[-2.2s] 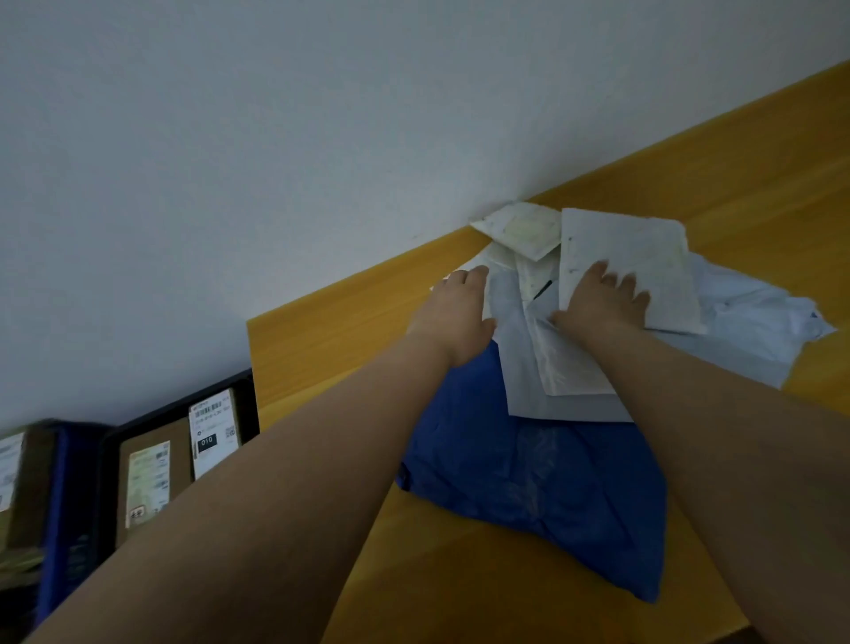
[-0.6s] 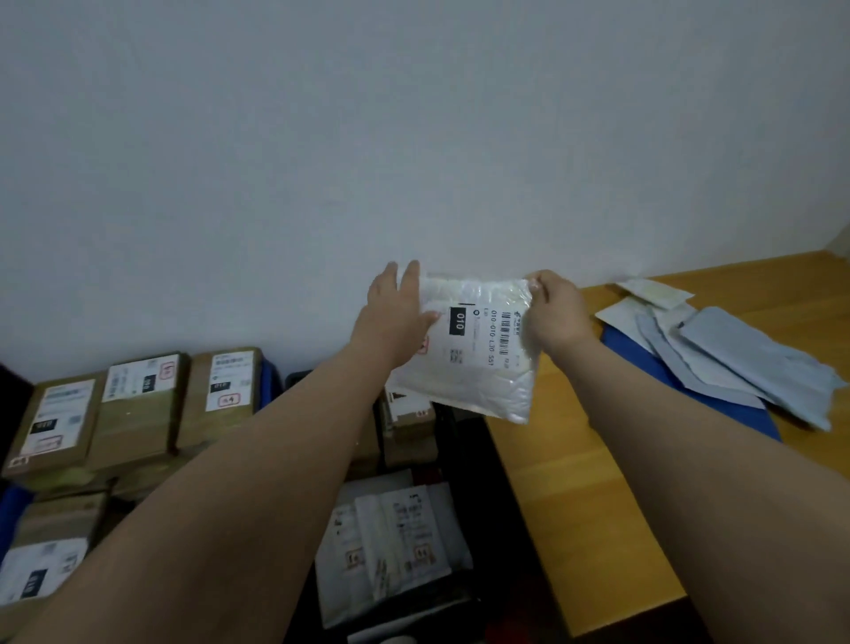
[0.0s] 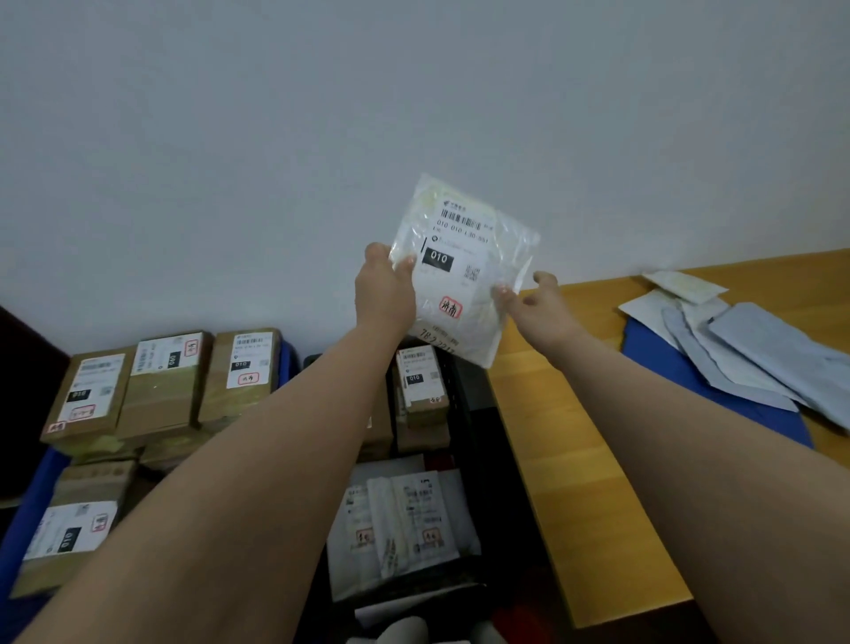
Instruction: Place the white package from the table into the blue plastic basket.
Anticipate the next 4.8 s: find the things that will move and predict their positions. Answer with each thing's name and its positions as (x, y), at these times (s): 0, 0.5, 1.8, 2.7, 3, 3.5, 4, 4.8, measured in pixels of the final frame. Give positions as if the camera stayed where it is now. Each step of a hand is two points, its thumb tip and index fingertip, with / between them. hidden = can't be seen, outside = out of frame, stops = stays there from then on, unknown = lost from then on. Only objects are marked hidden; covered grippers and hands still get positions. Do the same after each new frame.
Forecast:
white padded mailer: (462, 270) (434, 280) (140, 540) (191, 642) stops
left hand: (404, 252)/(396, 259) (384, 282)/(367, 281) (101, 568)/(116, 550) (166, 552)/(170, 529) (266, 454)/(273, 433) (511, 413)/(507, 387) (682, 352)/(666, 325) (653, 306)/(637, 285)
right hand: (498, 284)/(531, 275) (459, 305)/(491, 270) (186, 555)/(200, 519) (209, 573)/(227, 532) (299, 482)/(316, 446) (512, 415)/(526, 386) (703, 358)/(708, 339) (679, 313)/(684, 297)

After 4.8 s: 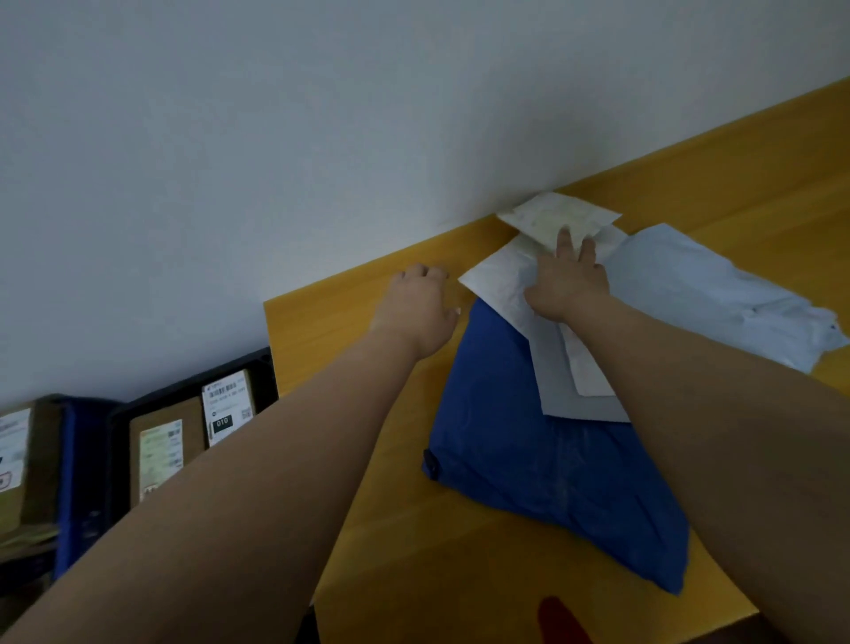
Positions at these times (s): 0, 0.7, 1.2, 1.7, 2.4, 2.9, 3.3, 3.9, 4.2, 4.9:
small white packet with blue-topped label: (558, 218) (521, 206) (314, 351) (56, 495) outside outside outside outside outside hidden
left hand: (456, 303)/(442, 265) (427, 306)/(410, 263) (233, 377)/(212, 337) outside outside outside outside outside outside outside
right hand: (528, 283)/(545, 249) (522, 279)/(524, 231) (355, 305)/(333, 289) (101, 456)/(72, 457) outside outside outside outside outside outside

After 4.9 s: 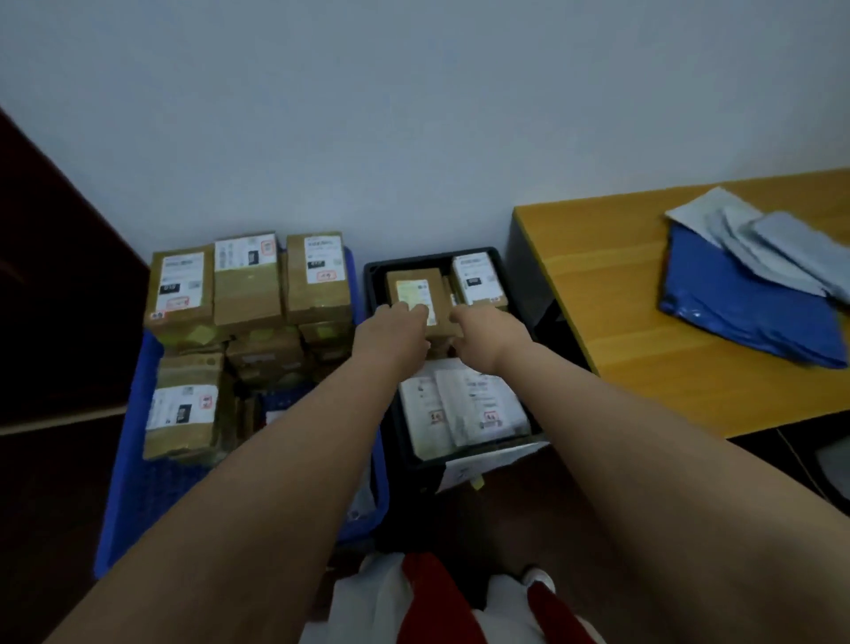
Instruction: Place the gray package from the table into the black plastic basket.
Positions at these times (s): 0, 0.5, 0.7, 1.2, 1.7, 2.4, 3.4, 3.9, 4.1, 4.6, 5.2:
large gray poly mailer: (806, 250) (806, 250) (806, 250) (806, 250) (820, 257) (798, 237) (703, 256) (734, 317) (709, 320) (613, 290) (411, 311)
left hand: (427, 337)/(419, 312) (721, 315)/(712, 282) (763, 306)/(757, 280) (802, 283)/(791, 249) (796, 259)/(778, 235) (768, 244)/(749, 223) (680, 186)/(643, 136) (739, 253)/(703, 230) (715, 244)/(686, 246) (587, 245)/(543, 232) (346, 314)/(294, 261)
right hand: (459, 335)/(455, 320) (735, 321)/(733, 306) (778, 318)/(777, 307) (816, 292)/(825, 283) (818, 269)/(816, 261) (810, 256)/(811, 234) (805, 196)/(796, 168) outside (834, 255)/outside (705, 255)/(731, 225) (465, 288)/(498, 228)

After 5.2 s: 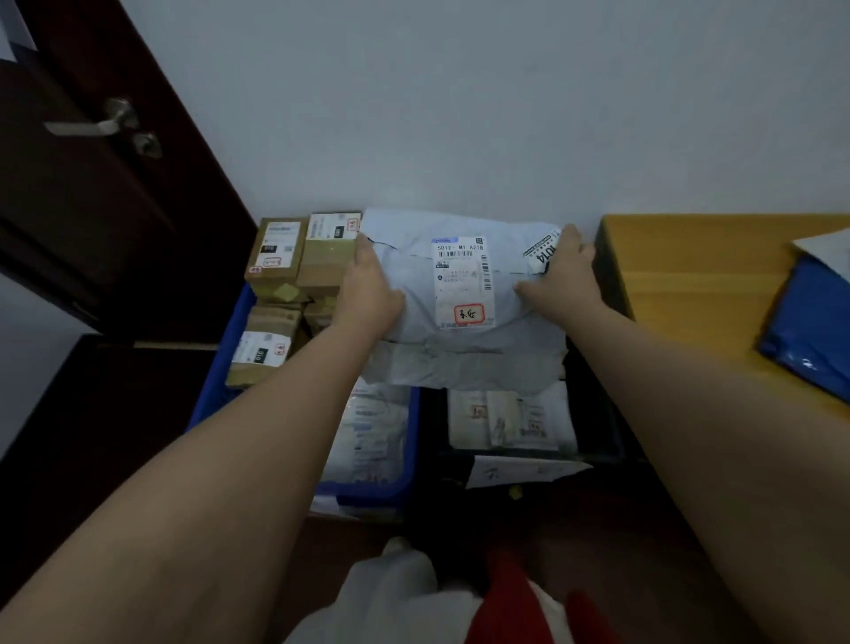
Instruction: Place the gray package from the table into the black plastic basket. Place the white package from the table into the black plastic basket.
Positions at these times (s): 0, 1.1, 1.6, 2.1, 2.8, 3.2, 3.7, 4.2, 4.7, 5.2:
large gray poly mailer: (462, 299) (530, 387) (567, 409) stops
square white bubble mailer: outside outside outside outside outside outside outside (776, 185) (780, 178) (601, 304)
right hand: (517, 284)/(565, 228) (570, 382)/(578, 362) (638, 327)/(658, 307) (847, 332)/outside outside outside outside outside outside (710, 339)/(703, 299)

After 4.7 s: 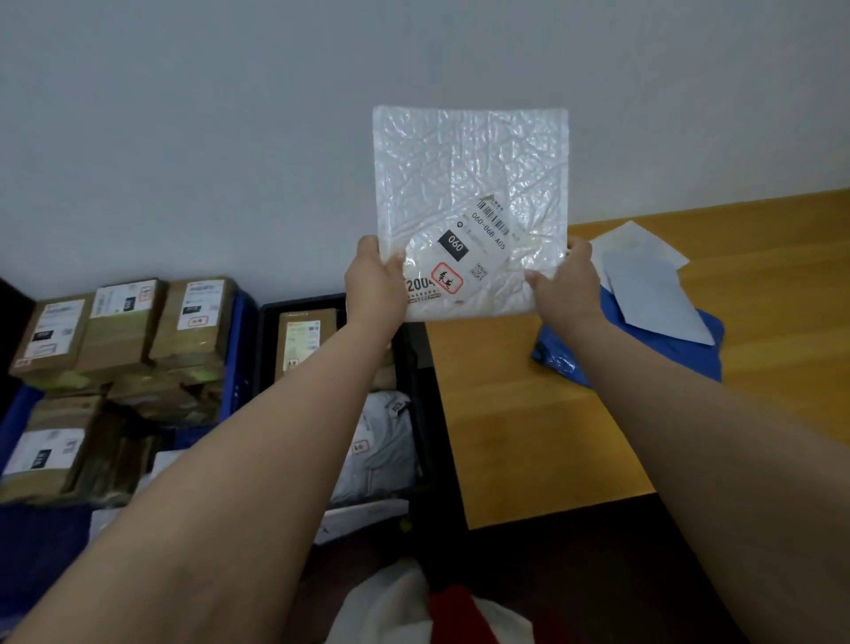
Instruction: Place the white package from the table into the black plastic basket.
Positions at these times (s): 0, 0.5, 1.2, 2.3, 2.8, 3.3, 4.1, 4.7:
square white bubble mailer: (471, 215) (376, 343) (346, 434) (380, 454) stops
small pale gray poly mailer: (653, 297) (653, 297) (653, 297) (653, 297) (653, 297) (667, 283) (625, 211) (537, 198)
left hand: (391, 248)/(389, 255) (320, 384)/(313, 342) (299, 471)/(290, 438) (428, 275)/(431, 240) (542, 265)/(543, 232) (579, 263)/(578, 242) (561, 260)/(562, 235) (481, 207)/(435, 179)
right hand: (527, 269)/(555, 242) (444, 368)/(441, 329) (376, 447)/(390, 434) (461, 278)/(475, 268) (565, 273)/(571, 271) (623, 313)/(637, 298) (650, 225)/(640, 220) (628, 185)/(611, 191)

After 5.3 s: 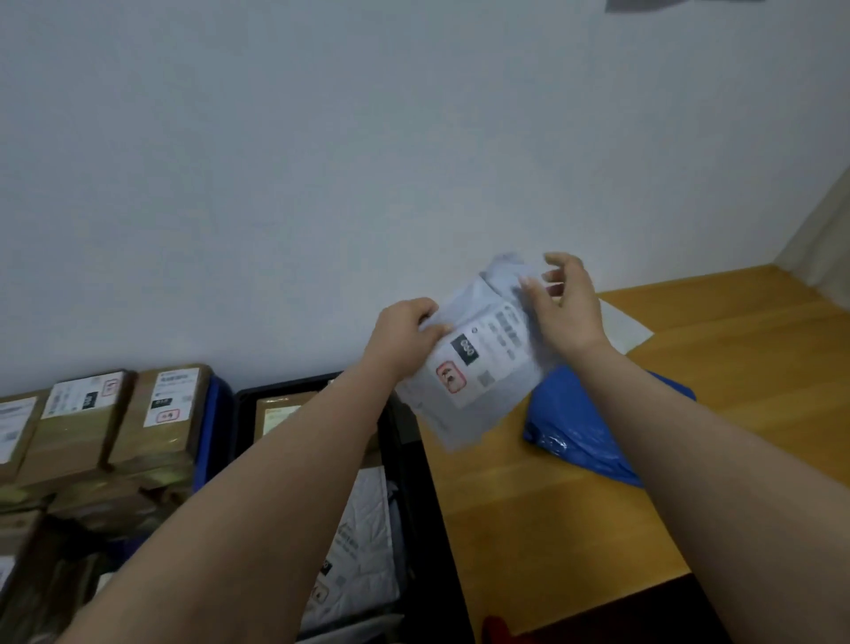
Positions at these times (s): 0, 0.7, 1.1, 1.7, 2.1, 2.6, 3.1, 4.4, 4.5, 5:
small pale gray poly mailer: (478, 352) (505, 278) (435, 354) (348, 519) (342, 548) (363, 549) stops
thin white mailer: (622, 328) (622, 328) (622, 328) (622, 328) (622, 328) (622, 328) (622, 328) (554, 295) (538, 301) (492, 316)
left hand: (447, 322)/(434, 331) (477, 291)/(460, 311) (390, 365)/(370, 328) (292, 526)/(297, 515) (282, 551)/(290, 531) (370, 431)/(372, 415) (534, 383)/(536, 363) (513, 331)/(506, 307) (495, 320)/(485, 296) (454, 295)/(433, 279)
right hand: (524, 277)/(539, 265) (553, 304)/(564, 294) (489, 364)/(495, 325) (376, 515)/(382, 520) (380, 533)/(380, 531) (420, 442)/(423, 430) (568, 393)/(572, 384) (593, 320)/(587, 295) (591, 300)/(579, 281) (566, 254)/(546, 231)

